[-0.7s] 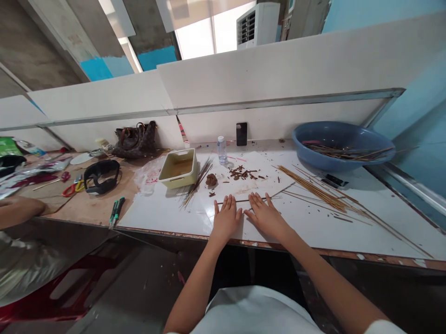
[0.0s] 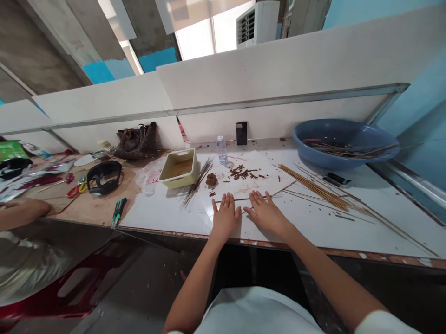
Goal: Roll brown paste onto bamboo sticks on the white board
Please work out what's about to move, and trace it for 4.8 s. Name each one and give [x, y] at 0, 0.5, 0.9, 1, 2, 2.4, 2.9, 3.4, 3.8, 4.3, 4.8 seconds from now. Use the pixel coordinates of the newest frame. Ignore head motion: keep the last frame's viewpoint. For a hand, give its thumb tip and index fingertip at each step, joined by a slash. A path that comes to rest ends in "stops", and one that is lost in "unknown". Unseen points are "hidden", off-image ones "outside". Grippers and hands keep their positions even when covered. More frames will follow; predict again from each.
left hand: [237, 208]/[234, 196] [236, 205]/[232, 193] [234, 209]/[231, 197] [234, 205]/[231, 194] [232, 207]/[228, 196] [231, 206]/[227, 195] [230, 207]/[227, 195] [230, 207]/[226, 196] [230, 207]/[226, 195] [231, 209]/[228, 194] [236, 221]/[232, 206]

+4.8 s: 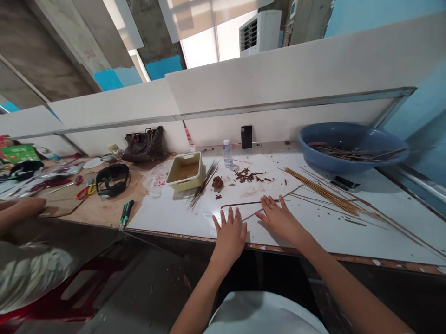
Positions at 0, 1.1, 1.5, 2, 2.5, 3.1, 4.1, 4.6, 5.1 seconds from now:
thin bamboo stick coated with brown paste: [249, 203] [251, 203] [250, 202] [250, 203] [251, 205] [250, 204] [247, 211] stops
left hand: [242, 224]/[238, 209] [239, 218]/[234, 204] [253, 213]/[249, 199] [252, 214]/[248, 200] [253, 214]/[247, 200] [250, 212]/[251, 205] [254, 215]/[256, 213] stops
right hand: [255, 213]/[256, 198] [256, 215]/[258, 200] [256, 213]/[258, 199] [255, 215]/[259, 200] [259, 215]/[258, 201] [284, 202]/[281, 206] [266, 214]/[261, 215] [267, 215]/[265, 219] [286, 214]/[285, 216]

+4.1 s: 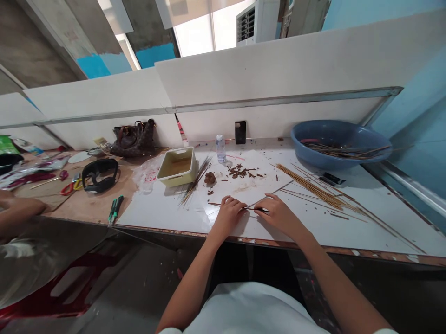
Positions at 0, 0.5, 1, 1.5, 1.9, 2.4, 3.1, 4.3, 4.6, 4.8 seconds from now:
thin bamboo stick coated with brown paste: [238, 207] [238, 209] [238, 209] [233, 210] [229, 210] [231, 210] [239, 195] [238, 196] [238, 201] [239, 195]
left hand: [245, 210]/[247, 209] [246, 211]/[247, 212] [244, 210]/[246, 211] [242, 208]/[245, 202] [241, 208]/[243, 206] [241, 208]/[242, 206] [237, 207]/[239, 196] [233, 204]/[231, 194] [233, 210]/[231, 198] [233, 206]/[231, 195]
right hand: [256, 210]/[252, 211] [258, 211]/[255, 214] [276, 209]/[275, 212] [282, 189]/[280, 184] [242, 170]/[244, 171] [247, 169]/[246, 174] [259, 197]/[256, 191] [236, 207]/[242, 194] [237, 210]/[241, 198] [236, 205]/[241, 193]

